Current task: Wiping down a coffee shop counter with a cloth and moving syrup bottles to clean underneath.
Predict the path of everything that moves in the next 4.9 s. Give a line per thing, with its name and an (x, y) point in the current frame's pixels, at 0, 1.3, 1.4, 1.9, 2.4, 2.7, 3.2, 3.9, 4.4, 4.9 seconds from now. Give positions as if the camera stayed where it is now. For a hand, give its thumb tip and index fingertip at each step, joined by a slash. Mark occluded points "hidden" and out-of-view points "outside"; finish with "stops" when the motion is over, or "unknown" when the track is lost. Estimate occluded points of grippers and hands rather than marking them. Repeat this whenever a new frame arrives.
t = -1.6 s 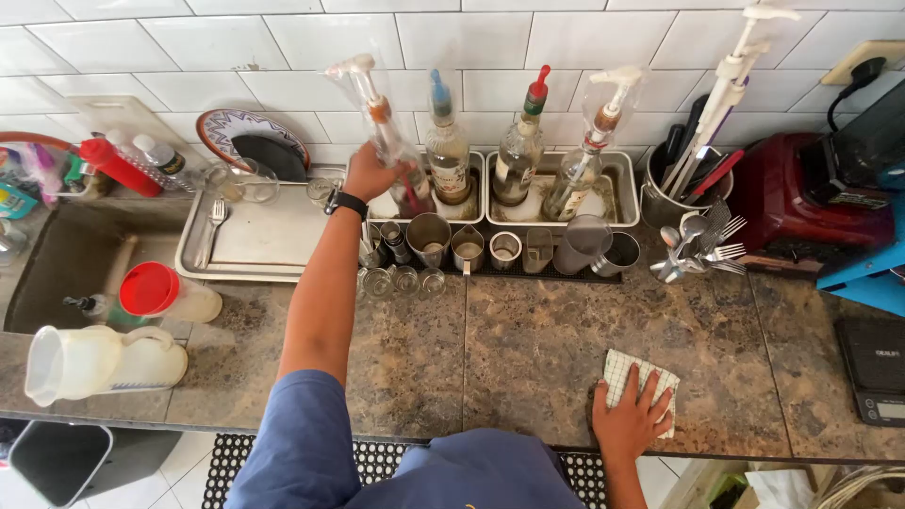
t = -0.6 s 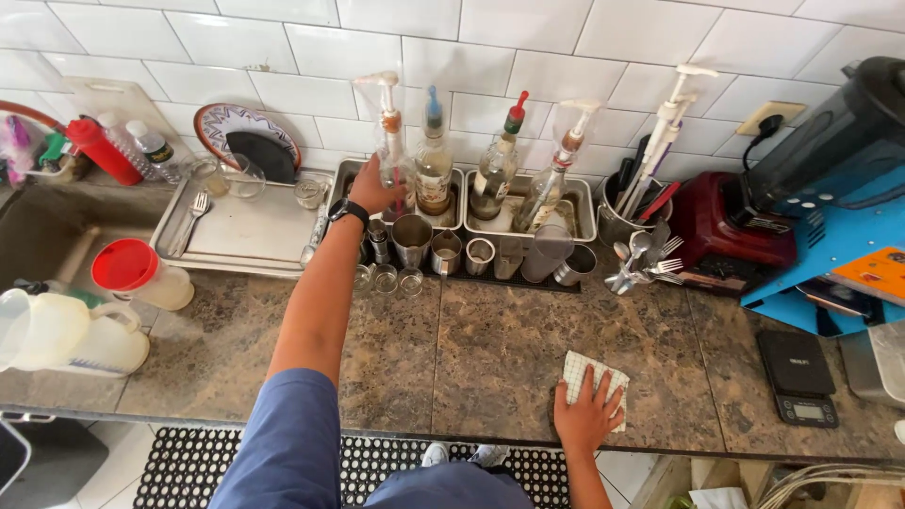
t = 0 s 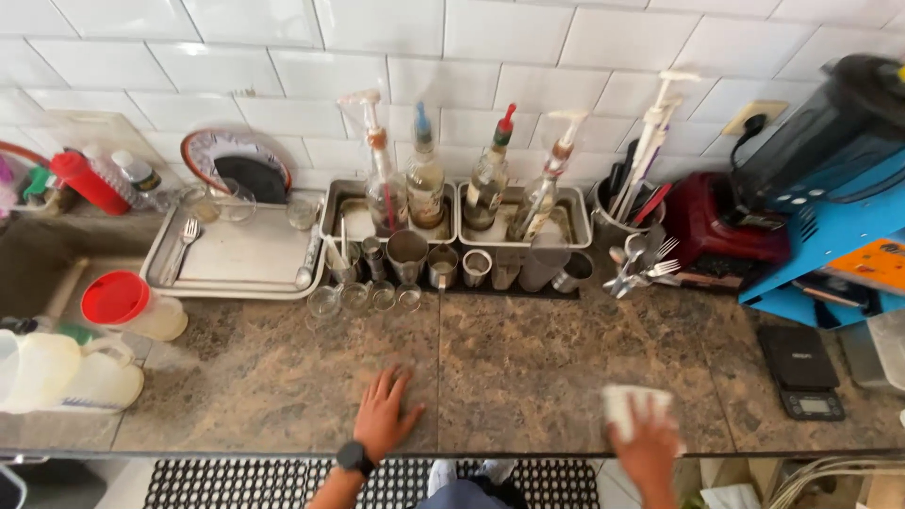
white checked cloth: (641, 417) (611, 363) (573, 373) (552, 386) (569, 413) (570, 426) (576, 426) (619, 380) (522, 386) (657, 353)
left hand: (421, 406)/(409, 370) (414, 422)/(398, 392) (414, 423)/(398, 391) (540, 413)/(534, 372) (548, 442)/(559, 407) (560, 457)/(561, 415) (577, 458)/(567, 423) (487, 419)/(468, 387) (471, 420)/(465, 390) (472, 420)/(467, 386)
right hand: (613, 425)/(632, 394) (584, 365)/(609, 352) (546, 382)/(559, 354) (635, 436)/(601, 413) (580, 402)/(564, 385) (585, 403)/(582, 395) (581, 413)/(583, 392) (588, 398)/(592, 369) (495, 416)/(488, 384) (633, 346)/(640, 326)

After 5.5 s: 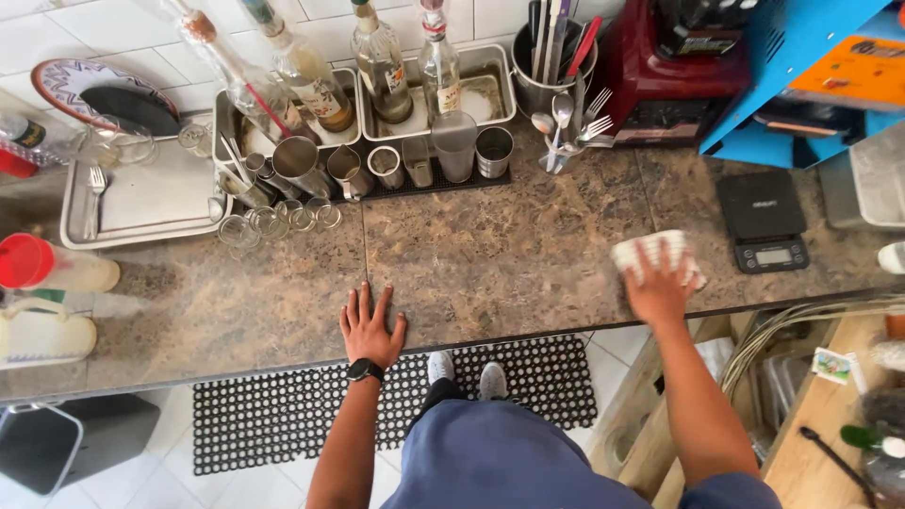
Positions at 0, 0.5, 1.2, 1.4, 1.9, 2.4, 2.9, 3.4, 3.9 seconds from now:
white checked cloth: (658, 262) (597, 293) (530, 291) (613, 285) (576, 267) (567, 274) (408, 299) (431, 263) (468, 266)
left hand: (402, 317)/(391, 288) (404, 315)/(393, 287) (400, 316)/(386, 289) (404, 315)/(389, 288) (405, 319)/(390, 292) (342, 331)/(321, 306) (320, 311)/(314, 299) (322, 324)/(318, 310) (324, 327)/(310, 301)
right hand: (626, 271)/(637, 245) (567, 312)/(567, 285) (509, 309)/(507, 280) (585, 297)/(591, 265) (542, 271)/(563, 243) (533, 286)/(547, 256) (392, 327)/(389, 300) (403, 277)/(419, 250) (446, 279)/(451, 251)

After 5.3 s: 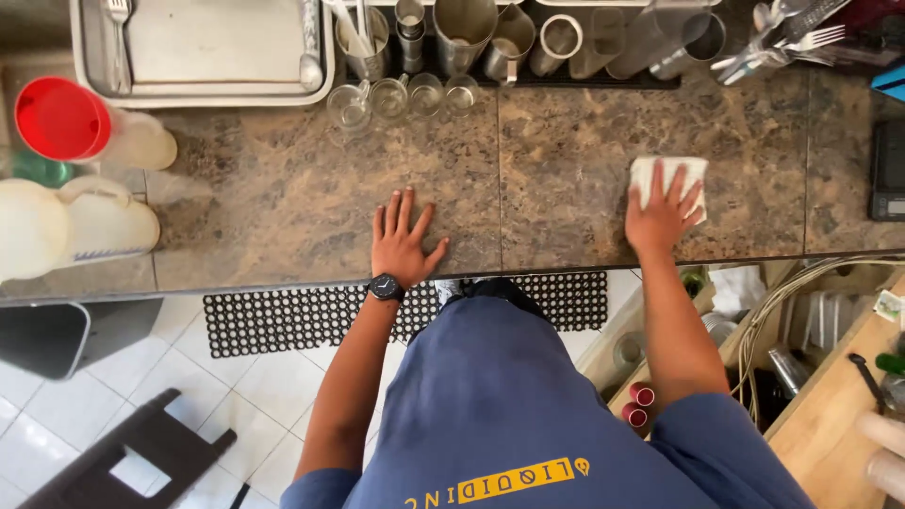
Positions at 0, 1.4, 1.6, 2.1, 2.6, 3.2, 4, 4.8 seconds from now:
white checked cloth: (667, 189) (539, 137) (661, 145) (519, 188) (786, 198) (731, 221) (709, 187) (586, 208)
left hand: (448, 241)/(433, 205) (442, 239)/(435, 209) (444, 239)/(437, 209) (446, 238)/(434, 207) (453, 237)/(442, 206) (452, 227)/(426, 205) (455, 223)/(432, 204) (449, 230)/(427, 204)
right hand: (627, 188)/(653, 163) (508, 153)/(522, 119) (623, 150)/(649, 137) (492, 212)/(499, 171) (747, 197)/(796, 173) (712, 223)/(713, 219) (667, 222)/(691, 185) (555, 201)/(563, 172)

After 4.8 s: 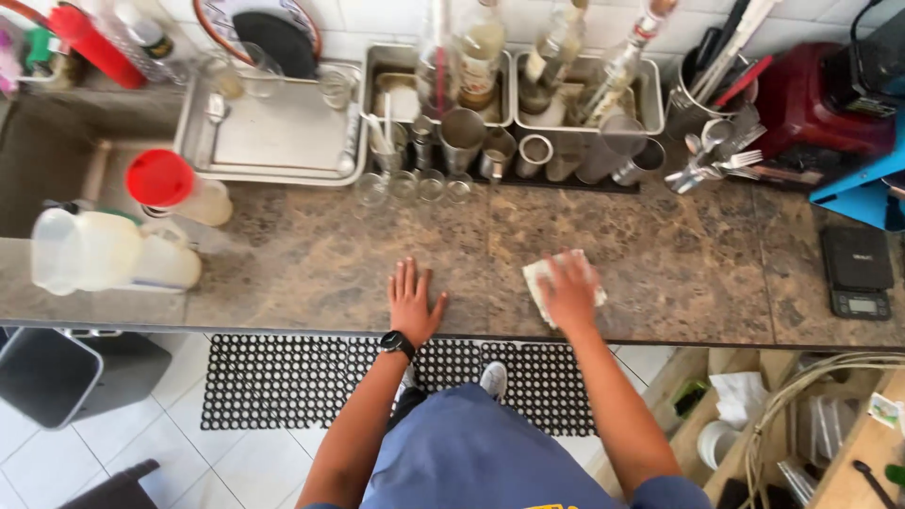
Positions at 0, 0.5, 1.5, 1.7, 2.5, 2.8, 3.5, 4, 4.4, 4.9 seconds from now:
white checked cloth: (563, 286) (581, 277) (497, 254) (372, 283) (415, 286) (457, 259) (286, 255) (307, 221) (310, 211) (276, 286)
left hand: (444, 295)/(428, 271) (317, 289)/(298, 265) (308, 288)/(294, 267) (306, 289)/(293, 268) (304, 290)/(292, 269) (308, 291)/(295, 270) (304, 272)/(291, 252) (335, 230)/(328, 203) (340, 222)/(332, 195) (312, 296)/(302, 269)
right hand: (537, 278)/(543, 254) (565, 252)/(595, 249) (474, 257)/(495, 247) (351, 305)/(356, 270) (397, 308)/(399, 277) (428, 248)/(452, 229) (431, 298)/(451, 276) (434, 303)/(450, 278) (436, 303)/(453, 277) (433, 311)/(452, 283)

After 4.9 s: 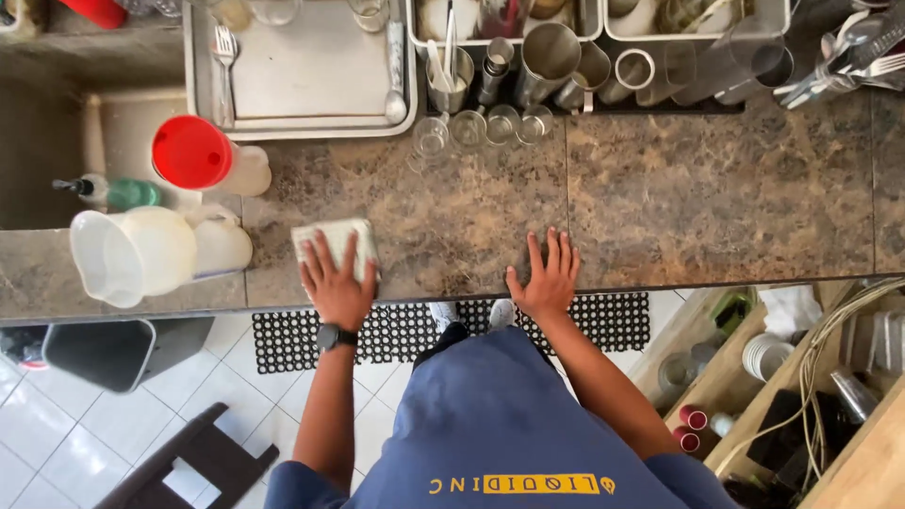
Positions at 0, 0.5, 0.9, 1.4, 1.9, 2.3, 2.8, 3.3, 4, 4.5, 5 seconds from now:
white checked cloth: (335, 254) (460, 274) (461, 249) (579, 268) (691, 199) (618, 239) (573, 202) (693, 189) (770, 205) (724, 228) (644, 244)
left hand: (374, 261)/(359, 232) (489, 290)/(485, 258) (499, 258)/(488, 226) (538, 262)/(530, 239) (480, 261)/(461, 228) (482, 261)/(466, 230) (482, 258)/(462, 226) stops
right hand: (509, 265)/(528, 234) (522, 262)/(529, 235) (545, 298)/(546, 265) (546, 288)/(557, 251) (638, 205)/(668, 171) (591, 262)/(591, 227) (546, 231)/(546, 193) (647, 192)/(683, 163) (716, 196)/(755, 174) (681, 241)/(713, 207) (614, 257)/(636, 217)

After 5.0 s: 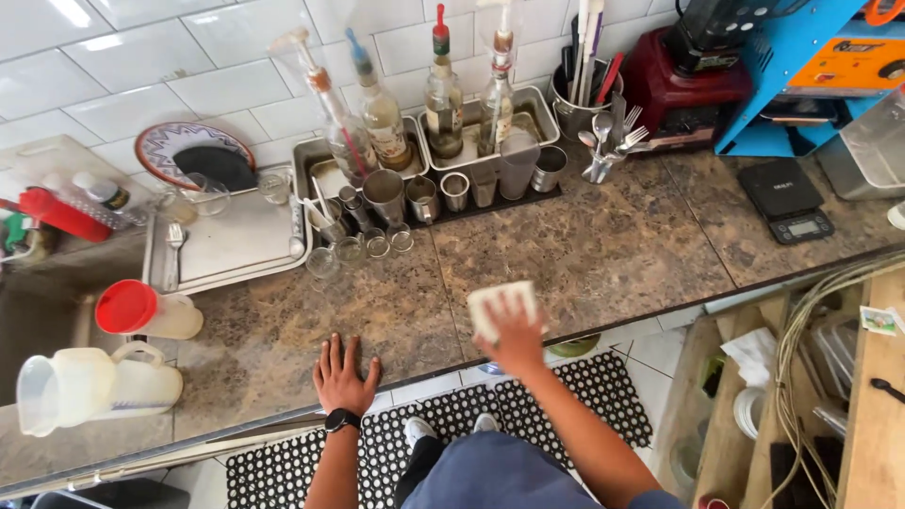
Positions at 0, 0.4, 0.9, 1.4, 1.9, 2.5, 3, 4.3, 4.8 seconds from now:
white checked cloth: (506, 314) (598, 265) (479, 320) (557, 257) (554, 268) (498, 304) (492, 274) (590, 270) (517, 302)
right hand: (483, 331)/(493, 293) (567, 267)/(582, 243) (466, 335)/(461, 308) (539, 262)/(560, 237) (532, 282)/(545, 250) (486, 329)/(485, 287) (468, 295)/(485, 258) (552, 265)/(588, 249) (497, 320)/(514, 285)

